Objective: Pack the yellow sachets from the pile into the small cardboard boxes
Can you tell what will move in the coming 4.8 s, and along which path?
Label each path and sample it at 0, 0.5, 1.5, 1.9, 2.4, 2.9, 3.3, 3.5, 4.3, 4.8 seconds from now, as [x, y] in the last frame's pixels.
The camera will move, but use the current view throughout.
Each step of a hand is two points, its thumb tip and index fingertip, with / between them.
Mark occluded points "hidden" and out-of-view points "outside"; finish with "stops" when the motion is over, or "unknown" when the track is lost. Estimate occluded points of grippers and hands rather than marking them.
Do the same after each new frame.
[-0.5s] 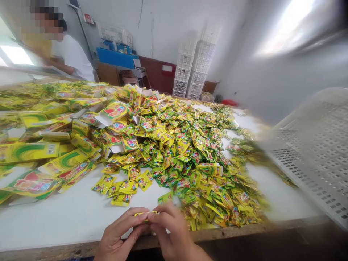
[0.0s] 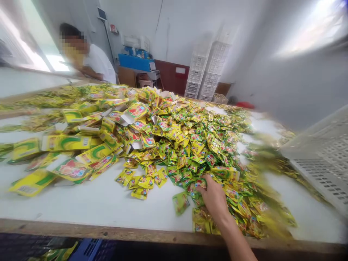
small yellow cardboard box: hidden hidden [160, 196] [165, 206] [164, 211] [162, 218] [170, 216] [165, 216] [167, 215] hidden
bunch of yellow-green sachets: [200, 184] [161, 173] [176, 164] [168, 190] [165, 197] hidden hidden hidden hidden hidden
right hand: [201, 186]/[203, 178] [159, 177]/[162, 170] [175, 168]/[175, 163] [173, 194]/[172, 195] [174, 200]/[168, 199] [160, 229]/[164, 222] [170, 210]/[170, 205] [170, 203]/[165, 203] [187, 196]/[180, 197] [201, 159]/[202, 156]

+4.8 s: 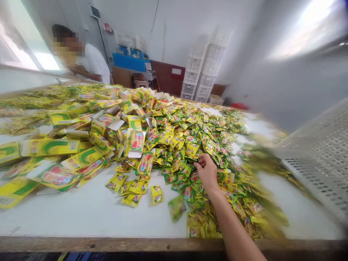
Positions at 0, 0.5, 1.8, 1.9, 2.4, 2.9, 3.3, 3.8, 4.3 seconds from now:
small yellow cardboard box: [145, 164] [145, 164] [147, 163] [147, 160] [158, 199] [169, 208] [167, 221] [164, 222] [165, 224]
bunch of yellow-green sachets: hidden [185, 190] [164, 238] [167, 236] [184, 183] [174, 196] [168, 202] [165, 206] hidden
right hand: [197, 162]/[197, 159] [185, 186]/[183, 190] [170, 247]/[155, 231] [169, 239]/[164, 230] [182, 188]/[182, 183] [178, 197]/[172, 189] [169, 200]/[167, 202] [177, 201]/[170, 203] [169, 216]/[164, 223]

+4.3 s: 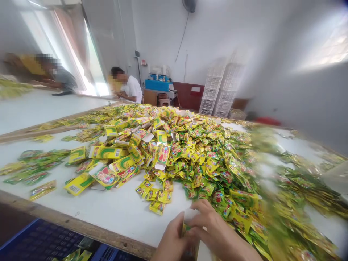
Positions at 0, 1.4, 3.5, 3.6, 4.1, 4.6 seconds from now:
small yellow cardboard box: [162, 156] [162, 156] [162, 156] [162, 156] [165, 160] [179, 209]
bunch of yellow-green sachets: hidden hidden [179, 217] [179, 216] [193, 239] [196, 226]
left hand: [200, 233]/[199, 218] [187, 214]/[187, 207] [131, 190]/[133, 186] [144, 177]/[145, 174] [167, 166]/[164, 164] [168, 198]/[162, 191]
right hand: [193, 229]/[189, 234] [194, 212]/[190, 214] [178, 221]/[177, 207] [179, 220]/[179, 208] [198, 245]/[192, 237] [192, 227]/[191, 221]

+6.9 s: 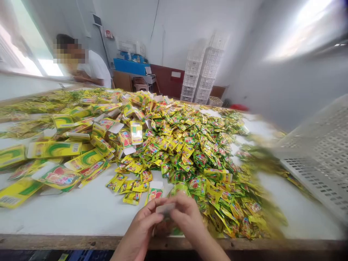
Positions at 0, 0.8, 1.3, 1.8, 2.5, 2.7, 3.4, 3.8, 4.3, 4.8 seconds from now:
small yellow cardboard box: [154, 195] [154, 195] [154, 195] [154, 195] [154, 200] [156, 200] [155, 201] [154, 208] [153, 220] [153, 220]
bunch of yellow-green sachets: hidden hidden [171, 220] [156, 178] [166, 174] [166, 186] [165, 189] [155, 198] [157, 203] hidden
left hand: [162, 212]/[168, 199] [164, 220]/[169, 210] unknown
right hand: [168, 209]/[167, 209] [174, 218]/[168, 215] [175, 221]/[175, 218] [155, 180]/[155, 176] [162, 177]/[165, 170] [164, 186]/[163, 182] [165, 192]/[160, 191] [165, 198]/[154, 193] [160, 198]/[158, 198] [159, 209]/[159, 211]

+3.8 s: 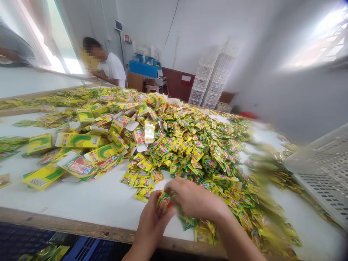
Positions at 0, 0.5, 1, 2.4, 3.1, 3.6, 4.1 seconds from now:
small yellow cardboard box: [165, 205] [165, 216] [165, 216] [169, 216] [172, 218] hidden hidden
bunch of yellow-green sachets: hidden hidden hidden hidden hidden [162, 182] [157, 205]
left hand: [170, 206]/[165, 195] [172, 210]/[172, 203] [173, 210]/[173, 198] [166, 202]/[168, 196] [171, 220]/[181, 208] unknown
right hand: [177, 197]/[167, 191] [172, 197]/[170, 196] [170, 206]/[171, 209] [174, 199]/[171, 199] [187, 208]/[178, 204] [159, 183]/[159, 183] [157, 201]/[163, 202]

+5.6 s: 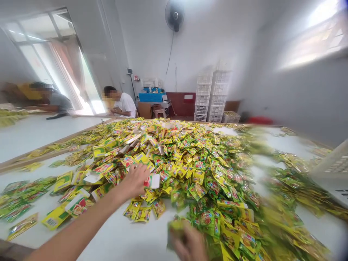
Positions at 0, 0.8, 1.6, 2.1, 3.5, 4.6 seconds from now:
small yellow cardboard box: [149, 181] outside outside outside [174, 250] [178, 252]
left hand: [149, 188]/[149, 181] [188, 257]/[184, 242] [176, 240]/[180, 231] [177, 241]/[180, 244] [177, 248]/[182, 231] [176, 238]/[182, 236]
right hand: [177, 222]/[174, 222] [182, 229]/[182, 226] [183, 238]/[180, 240] [180, 245]/[180, 247] [183, 233]/[181, 244] [185, 242]/[186, 240]

